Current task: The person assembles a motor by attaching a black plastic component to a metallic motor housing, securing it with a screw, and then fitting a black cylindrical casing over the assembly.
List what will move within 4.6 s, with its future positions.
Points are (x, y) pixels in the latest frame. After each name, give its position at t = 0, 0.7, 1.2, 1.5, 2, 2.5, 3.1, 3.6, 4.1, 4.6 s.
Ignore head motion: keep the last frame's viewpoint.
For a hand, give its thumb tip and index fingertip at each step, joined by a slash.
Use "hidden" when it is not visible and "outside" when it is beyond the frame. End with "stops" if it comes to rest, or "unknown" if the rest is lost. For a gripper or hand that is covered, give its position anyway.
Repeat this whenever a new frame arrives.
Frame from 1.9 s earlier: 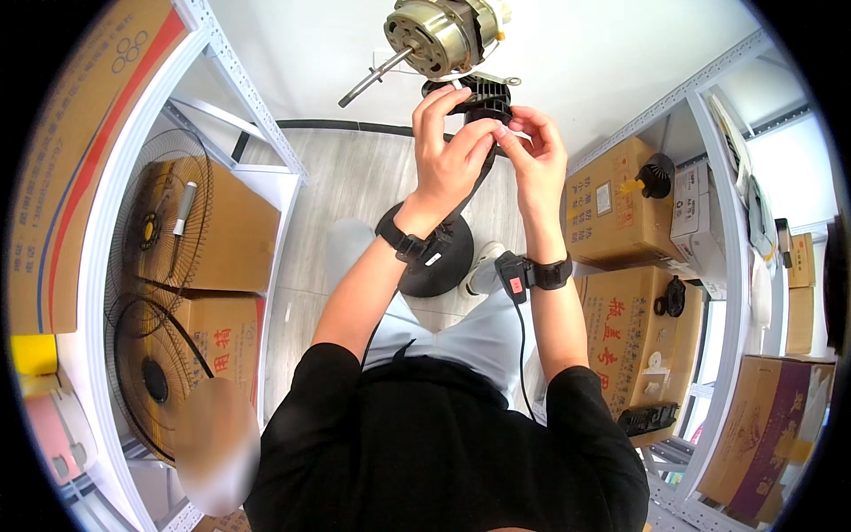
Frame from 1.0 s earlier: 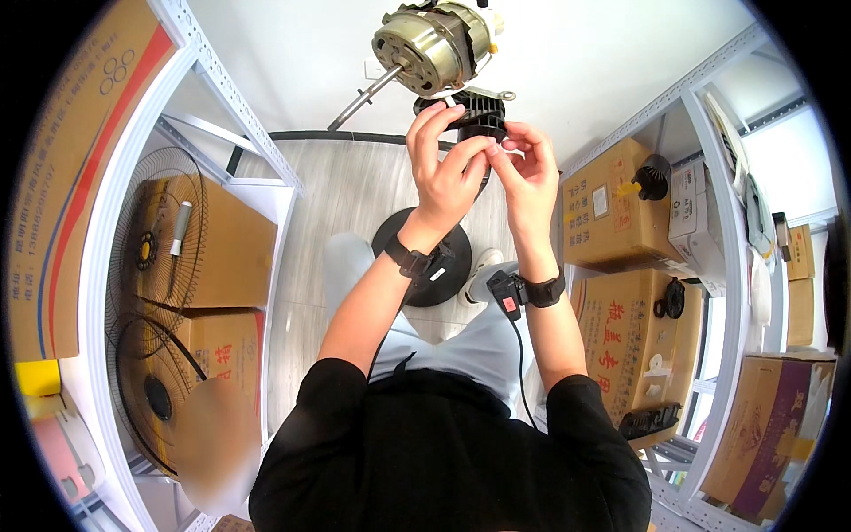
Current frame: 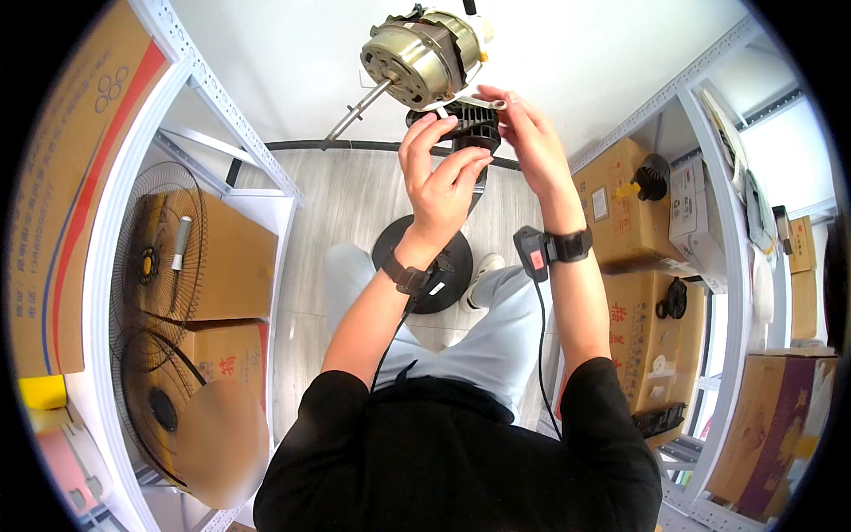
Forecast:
metal fan motor with black neck bracket: (425, 66) (411, 66) (408, 66) (408, 66) (404, 62) stops
left hand: (485, 160)/(483, 155) (483, 157)/(478, 150) (481, 153)/(478, 145) (483, 154)/(479, 146) (484, 153)/(479, 148) (477, 154)/(474, 147) (483, 157)/(478, 150) (483, 157)/(478, 150) (486, 157)/(481, 150) (467, 157)/(459, 152)
right hand: (507, 97)/(482, 92) (460, 95)/(439, 97) (461, 90)/(453, 99) (463, 88)/(460, 101) (454, 82)/(474, 101) (474, 93)/(450, 94) (468, 93)/(449, 93) (480, 97)/(457, 92) stops

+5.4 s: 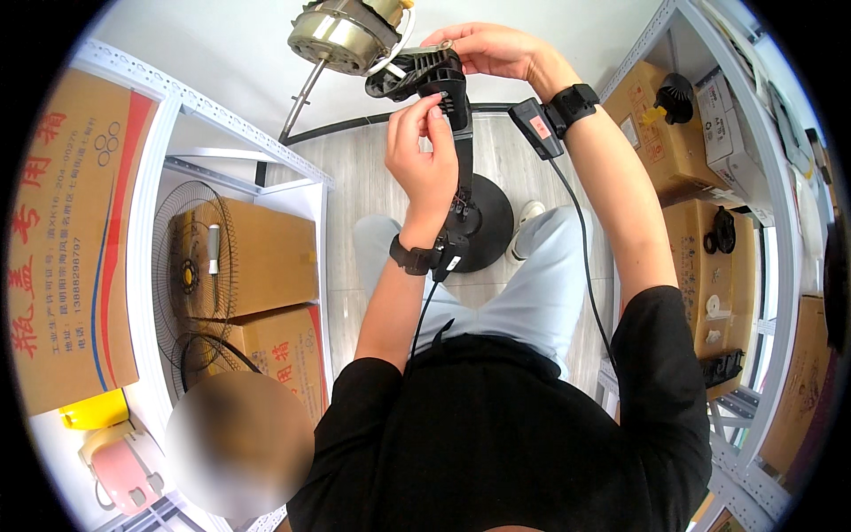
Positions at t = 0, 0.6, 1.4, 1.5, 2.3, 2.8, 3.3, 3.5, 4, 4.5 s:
right hand: (437, 51)/(417, 52) (441, 45)/(421, 48) (436, 49)/(416, 51) (433, 42)/(415, 46) (426, 48)/(414, 52) (433, 43)/(414, 46) (434, 47)/(418, 47) (432, 44)/(413, 45) (435, 45)/(413, 44) (438, 40)/(428, 34)

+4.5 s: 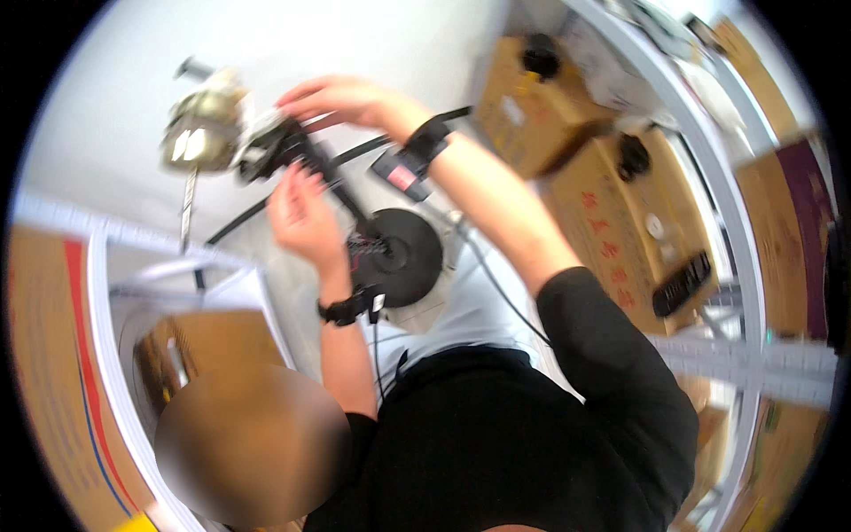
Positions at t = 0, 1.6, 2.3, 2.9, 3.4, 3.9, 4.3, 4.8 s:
left hand: (303, 173)/(295, 159) (397, 178)/(389, 151) (324, 179)/(303, 175) (309, 162)/(297, 157) (310, 156)/(299, 157) (306, 157)/(294, 162) (306, 157)/(296, 164) (308, 158)/(302, 156)
right hand: (292, 106)/(284, 103) (716, 143)/(719, 149) (369, 154)/(358, 104) (323, 152)/(291, 111) (300, 94)/(286, 115) (287, 114)/(287, 124) (288, 109)/(278, 119) (281, 118)/(279, 128)

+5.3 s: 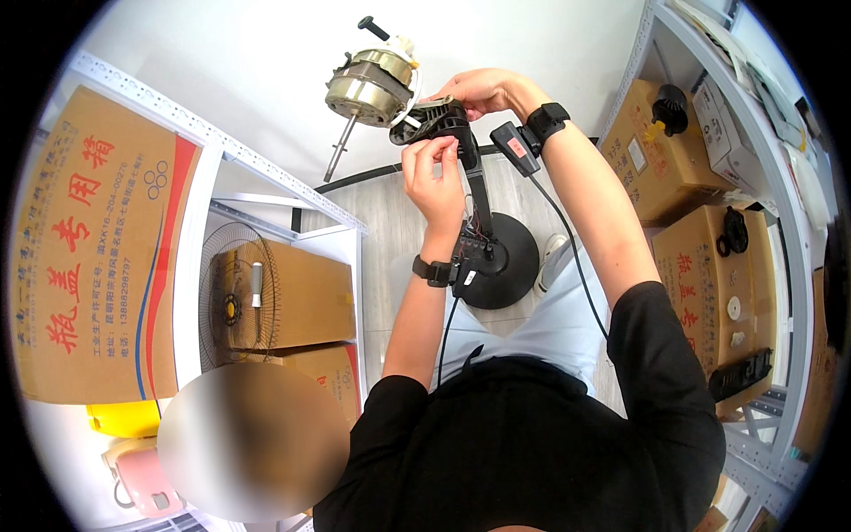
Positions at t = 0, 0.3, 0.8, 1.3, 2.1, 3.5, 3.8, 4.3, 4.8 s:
metal fan motor with black neck bracket: (371, 88) (372, 88) (369, 89) (369, 89) (367, 90) (368, 89) (369, 89) (365, 89) (356, 107)
left hand: (454, 144)/(448, 141) (456, 144)/(449, 141) (455, 145)/(445, 143) (454, 144)/(442, 145) (450, 143)/(442, 144) (454, 144)/(444, 143) (453, 145)/(442, 144) (434, 145)/(405, 142) (428, 158)/(415, 142)
right hand: (427, 103)/(431, 117) (430, 99)/(434, 110) (435, 102)/(431, 108) (436, 102)/(430, 107) (438, 97)/(420, 100) (434, 99)/(423, 107) (443, 95)/(426, 100) (437, 98)/(422, 103) (441, 102)/(427, 106)

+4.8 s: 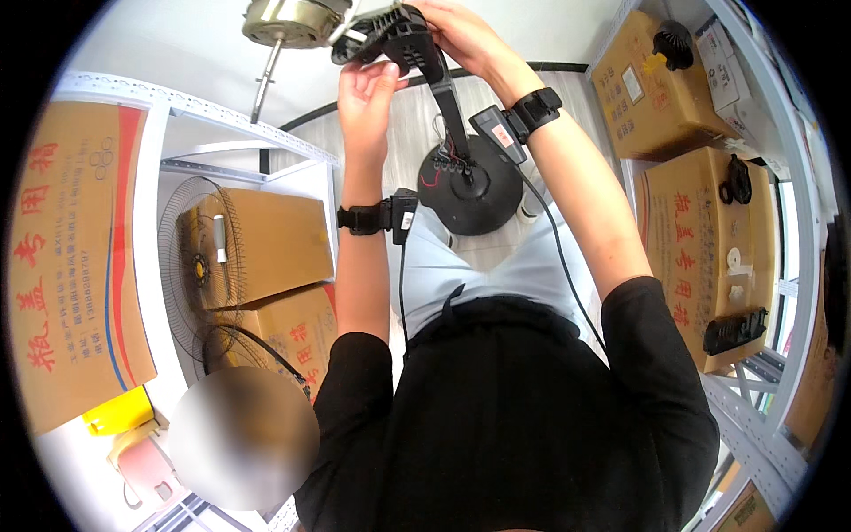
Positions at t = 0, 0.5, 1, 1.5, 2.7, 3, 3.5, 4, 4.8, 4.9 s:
metal fan motor with black neck bracket: (298, 20) (354, 53) (298, 3) (298, 3) (298, 3) (298, 3) (298, 3) (298, 3) outside (311, 1)
left hand: (392, 69)/(377, 53) (406, 93)/(387, 75) (406, 99)/(397, 93) (406, 182)/(400, 183) (456, 237)/(455, 241) (450, 235)/(447, 237) (449, 212)/(453, 212) (380, 182)/(376, 177) (444, 34)/(423, 38) (450, 35)/(429, 41)
right hand: (408, 9)/(391, 14) (424, 3)/(405, 6) (515, 30)/(505, 24) (532, 119)/(527, 114) (520, 195)/(517, 192) (517, 194)/(513, 190) (513, 170)/(509, 166) (465, 27)/(452, 15) outside/(384, 10) outside/(383, 13)

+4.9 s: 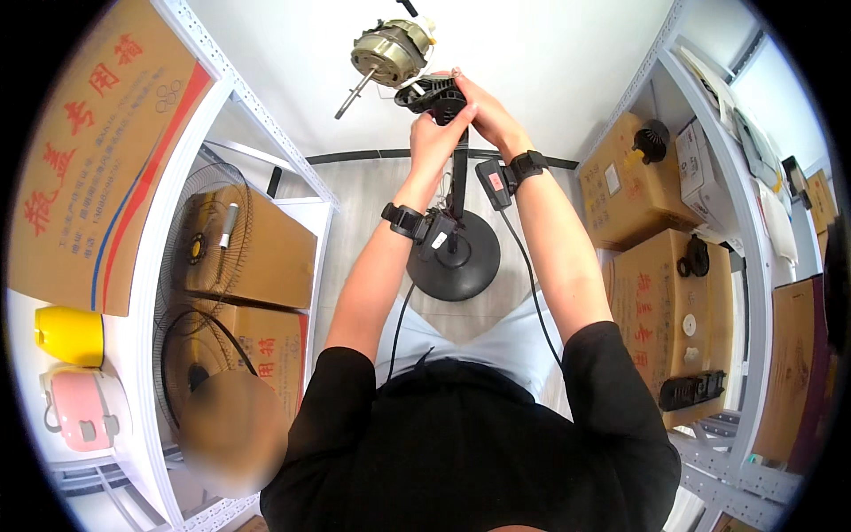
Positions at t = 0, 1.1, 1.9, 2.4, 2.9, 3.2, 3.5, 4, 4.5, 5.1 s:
metal fan motor with black neck bracket: (392, 53) (451, 52) (454, 50) (451, 53) (452, 53) (458, 49) (462, 49) (463, 46) (466, 44) (452, 34)
long metal bolt: hidden hidden (511, 93) (527, 111) (537, 122) hidden hidden hidden hidden hidden
left hand: (471, 107)/(454, 110) (459, 88)/(471, 114) (466, 92)/(463, 120) (466, 93)/(465, 119) (467, 95)/(458, 113) (465, 94)/(465, 109) (466, 95)/(467, 108) (467, 91)/(472, 105) (469, 83)/(472, 98) (463, 72)/(468, 89)
right hand: (454, 72)/(429, 80) (499, 87)/(483, 94) (528, 80)/(508, 86) (550, 109)/(536, 111) (527, 115)/(518, 105) (480, 109)/(490, 91) (483, 107)/(491, 90) (487, 108)/(494, 89) (484, 101)/(494, 84) (485, 90)/(494, 88)

